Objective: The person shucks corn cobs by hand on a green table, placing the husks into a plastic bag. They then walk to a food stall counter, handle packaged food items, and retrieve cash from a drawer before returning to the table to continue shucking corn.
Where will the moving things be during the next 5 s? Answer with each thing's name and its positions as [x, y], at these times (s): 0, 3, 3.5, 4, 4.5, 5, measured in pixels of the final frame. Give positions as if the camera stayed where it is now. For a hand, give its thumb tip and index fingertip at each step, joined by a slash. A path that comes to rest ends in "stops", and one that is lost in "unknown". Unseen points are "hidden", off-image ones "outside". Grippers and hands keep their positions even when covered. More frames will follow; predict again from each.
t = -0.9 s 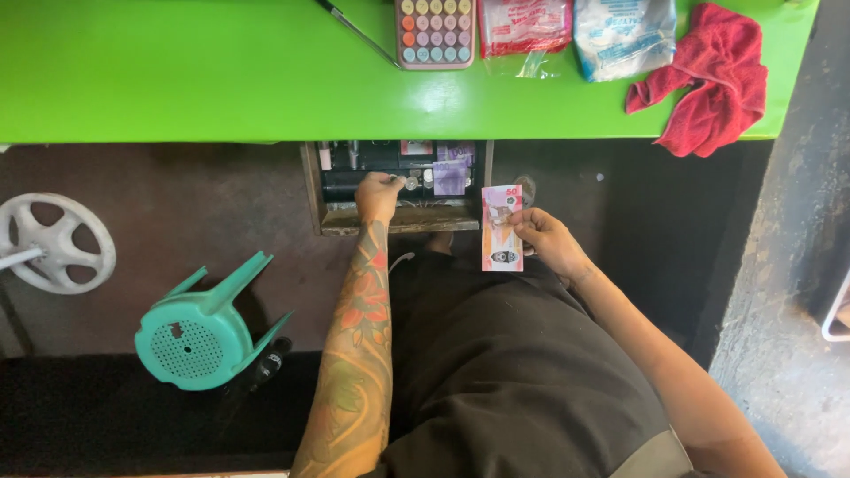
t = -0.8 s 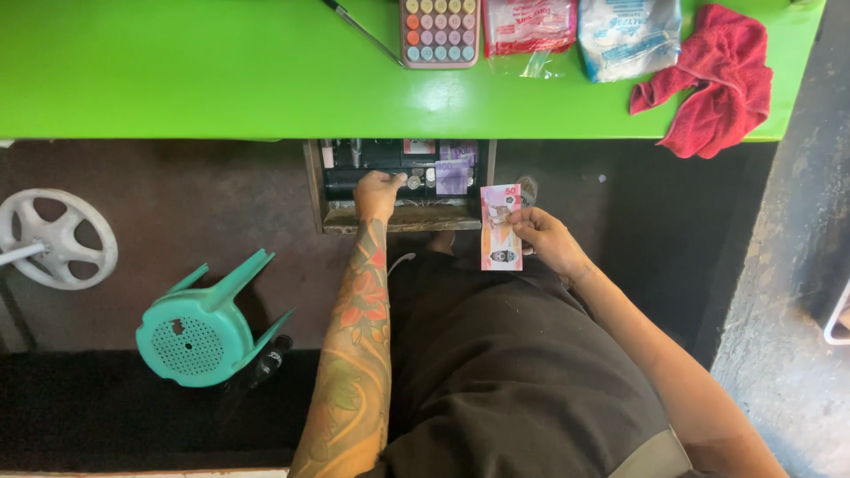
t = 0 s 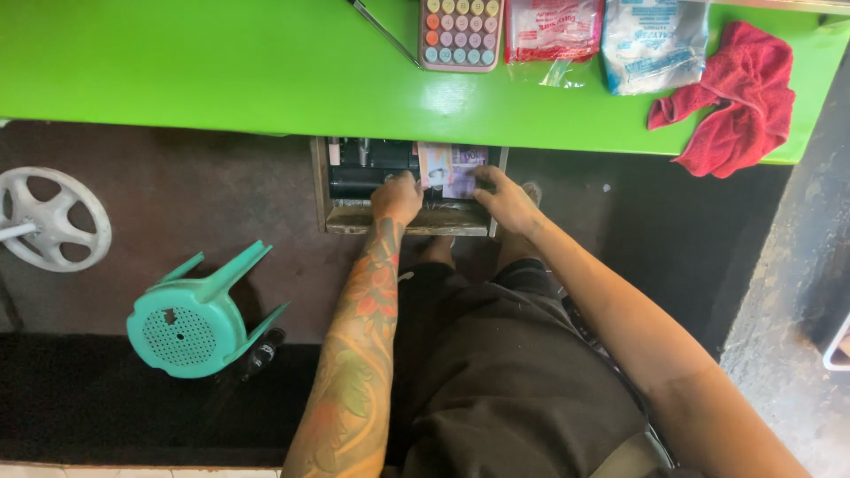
red cloth: [737, 101] [737, 101] [783, 108] [716, 113] [753, 122] hidden
right hand: [474, 192]/[475, 173] outside outside [706, 120]/[706, 116] [470, 157]/[470, 150] [169, 180]/[180, 179]

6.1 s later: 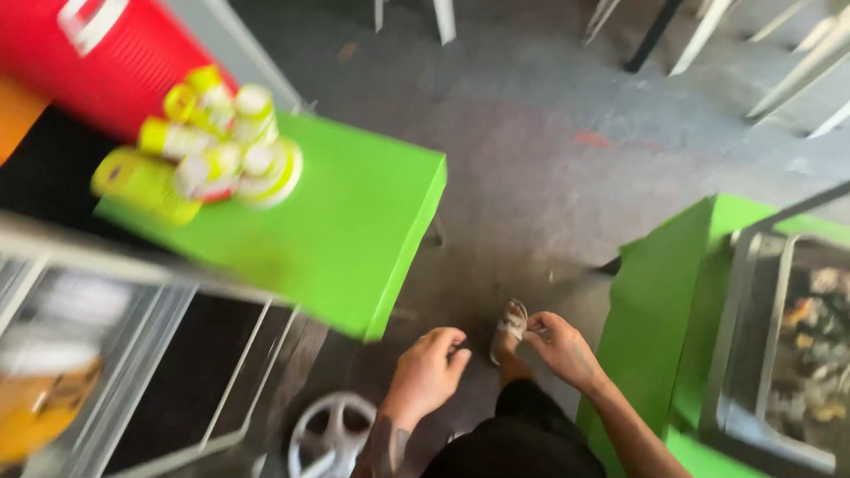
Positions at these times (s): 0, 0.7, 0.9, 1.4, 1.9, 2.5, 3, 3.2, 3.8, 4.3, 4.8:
left hand: [463, 353]/[462, 341] [520, 70]/[515, 71] [517, 7]/[514, 7] outside outside outside outside outside outside outside outside
right hand: [525, 333]/[528, 327] [551, 28]/[553, 21] outside outside outside outside outside outside outside outside outside

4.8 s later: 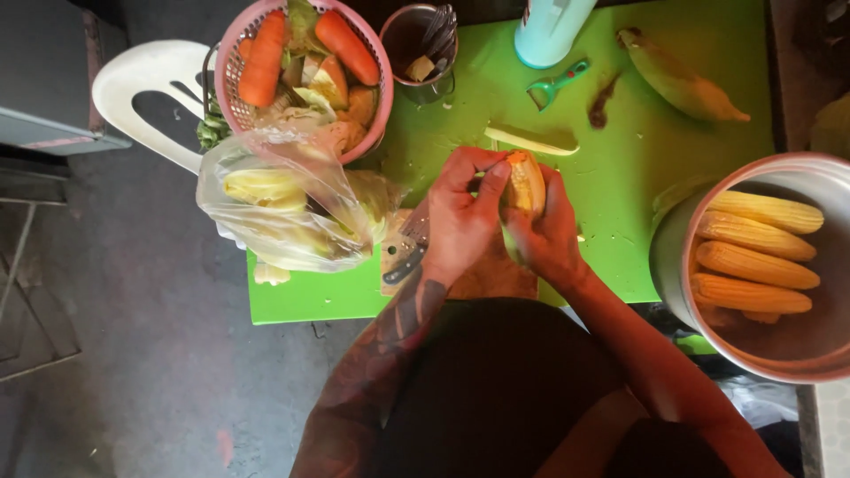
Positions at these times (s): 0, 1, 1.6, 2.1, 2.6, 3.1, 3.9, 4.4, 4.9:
yellow corn cob: [525, 189] [528, 182] [578, 121] [670, 89] [623, 108] [619, 129] [563, 173] [569, 191] [534, 197]
bunch of pale corn husks: hidden hidden hidden hidden hidden hidden hidden [520, 227] [435, 181]
left hand: [500, 163]/[503, 158] [491, 142]/[509, 149] [465, 93]/[479, 113] [553, 170]/[536, 148] [568, 195]/[547, 181] [542, 210]/[530, 194] [542, 255]/[526, 244] [525, 257]/[522, 215] [414, 195]/[402, 170]
right hand: [509, 216]/[527, 168] [503, 213]/[527, 168] [567, 94]/[575, 95] [736, 19]/[704, 45] [613, 77]/[639, 78] [596, 105]/[597, 117] [539, 157]/[542, 164] [572, 166]/[533, 188] [531, 179]/[508, 180]

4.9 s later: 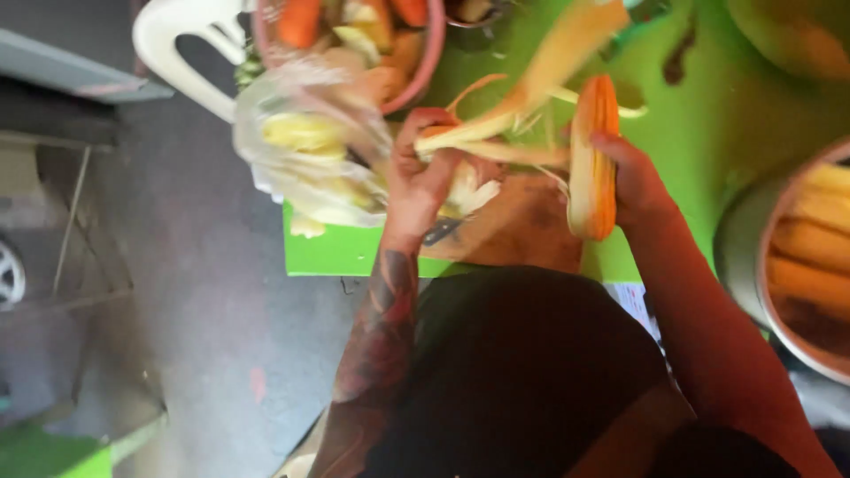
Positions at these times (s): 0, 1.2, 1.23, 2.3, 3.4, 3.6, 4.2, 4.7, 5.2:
yellow corn cob: [594, 157] [466, 190] [466, 190] [466, 190] [466, 190] [466, 190] [517, 172] [510, 168] [370, 168]
bunch of pale corn husks: [485, 133] [376, 184] [376, 180] [324, 168] [338, 154] [331, 160] [305, 147] hidden hidden
clear plastic bag of husks: [316, 143] [329, 152] [329, 148] [349, 150] [357, 138] [351, 148] [344, 151] stops
left hand: [460, 148]/[449, 119] [394, 174]/[396, 172] [397, 173]/[399, 171] [381, 234]/[337, 236] [398, 138]/[404, 122] [384, 164]/[392, 164] [343, 176]/[335, 157] [511, 157]/[469, 108] [326, 117]/[349, 115]
right hand: [588, 138]/[560, 140] [373, 130]/[375, 140] [370, 139]/[372, 145] [392, 108]/[397, 119] [402, 103]/[408, 120] [407, 108]/[402, 112] [507, 193]/[521, 173] [516, 213]/[514, 167] [402, 212]/[414, 150]

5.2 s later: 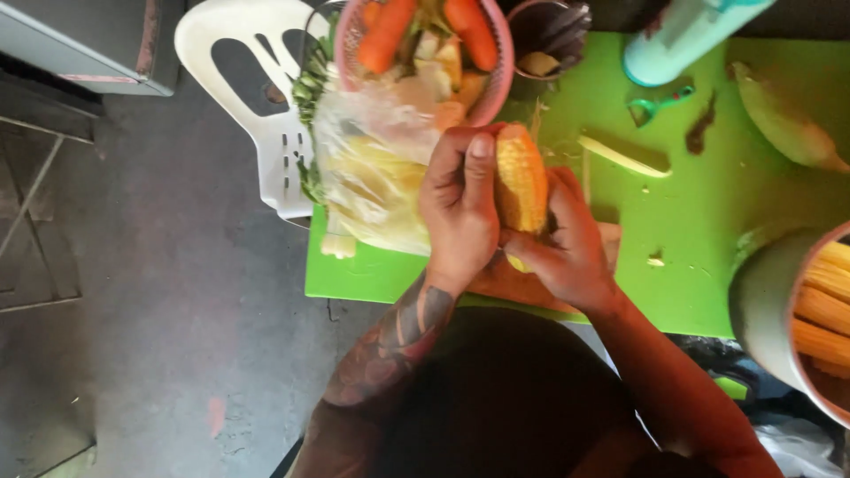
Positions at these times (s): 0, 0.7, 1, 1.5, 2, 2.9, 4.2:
yellow corn cob: [521, 193] [465, 176] [484, 177] [493, 171] [619, 96] [497, 190] [511, 130]
clear plastic bag of husks: [379, 173] [379, 173] [379, 173] [379, 173] [379, 173] [400, 173] [331, 168]
left hand: [477, 139]/[500, 140] [420, 113]/[444, 127] [428, 111]/[450, 106] [438, 120]/[463, 143] [491, 183]/[497, 145] [445, 199]/[433, 207] [404, 208]/[402, 179]
right hand: [499, 239]/[520, 181] [465, 218]/[471, 171] [480, 213]/[476, 153] [487, 202]/[501, 123] [686, 75]/[607, 80] [459, 200]/[479, 166] [530, 112]/[497, 102]

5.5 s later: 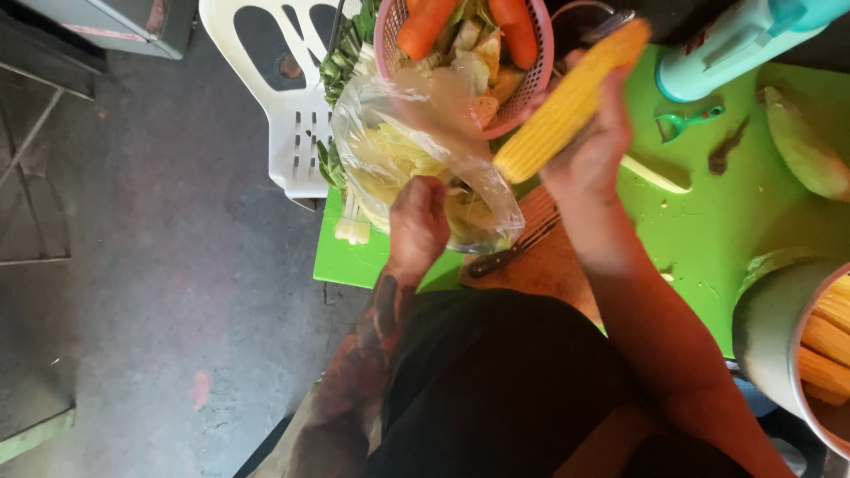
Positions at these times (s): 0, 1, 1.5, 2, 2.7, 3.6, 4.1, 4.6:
yellow corn cob: [572, 102] [496, 180] [496, 173] [484, 171] [484, 192] [503, 192] [494, 201] [490, 168]
left hand: [445, 186]/[445, 192] [485, 128]/[486, 117] [435, 130]/[449, 146] [449, 130]/[451, 135] [441, 137]/[448, 148] [438, 150]/[451, 163] [446, 139]/[455, 145] [454, 153]/[453, 171]
right hand: [616, 74]/[567, 59] [501, 170]/[494, 133] [476, 179]/[499, 132] [458, 192]/[485, 131] [468, 203]/[483, 145] [483, 196]/[498, 134] [480, 195]/[485, 143] [460, 194]/[497, 132]

